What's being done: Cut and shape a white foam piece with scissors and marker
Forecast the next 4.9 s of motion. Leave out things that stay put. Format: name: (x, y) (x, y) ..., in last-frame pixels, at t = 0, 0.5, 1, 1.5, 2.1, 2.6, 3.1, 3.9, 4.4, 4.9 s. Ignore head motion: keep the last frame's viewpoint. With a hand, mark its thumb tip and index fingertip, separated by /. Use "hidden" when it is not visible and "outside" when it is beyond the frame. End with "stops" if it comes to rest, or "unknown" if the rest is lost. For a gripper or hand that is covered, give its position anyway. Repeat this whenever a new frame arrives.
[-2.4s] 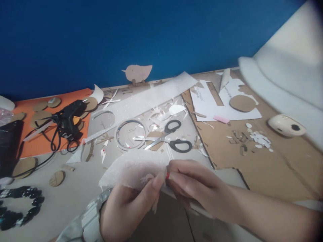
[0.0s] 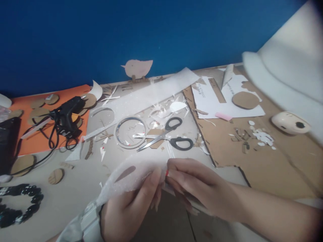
small red beak piece: (167, 173) (168, 175) (168, 181) (169, 184) (167, 179) (167, 177) (167, 179) (168, 182) (169, 180) (168, 183)
left hand: (156, 170)/(155, 200) (156, 172)/(155, 201) (160, 172)/(152, 207) (160, 174)/(153, 212) (160, 172)/(152, 204) stops
right hand: (168, 170)/(182, 193) (168, 170)/(183, 193) (167, 176)/(187, 196) (166, 180)/(186, 198) (168, 174)/(178, 198) (167, 173)/(183, 195) (167, 173)/(184, 196) (169, 177)/(184, 201) (169, 174)/(187, 199) (169, 176)/(184, 200)

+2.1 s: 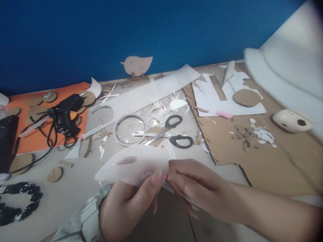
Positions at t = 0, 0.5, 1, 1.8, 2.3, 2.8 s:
white bird-shaped foam piece: (134, 166) (133, 169) stops
right hand: (168, 172)/(178, 196) (167, 171)/(183, 193) (167, 171)/(184, 194) (168, 175)/(184, 198) (169, 172)/(187, 197) (168, 174)/(184, 198)

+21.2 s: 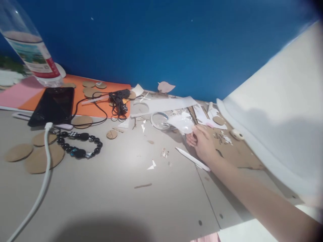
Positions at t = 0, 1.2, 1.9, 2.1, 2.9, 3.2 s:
white bird-shaped foam piece: (182, 123) (197, 123) (180, 124) stops
right hand: (191, 125)/(195, 136) (214, 125)/(209, 137) (196, 126)/(196, 136) (198, 126)/(199, 137) stops

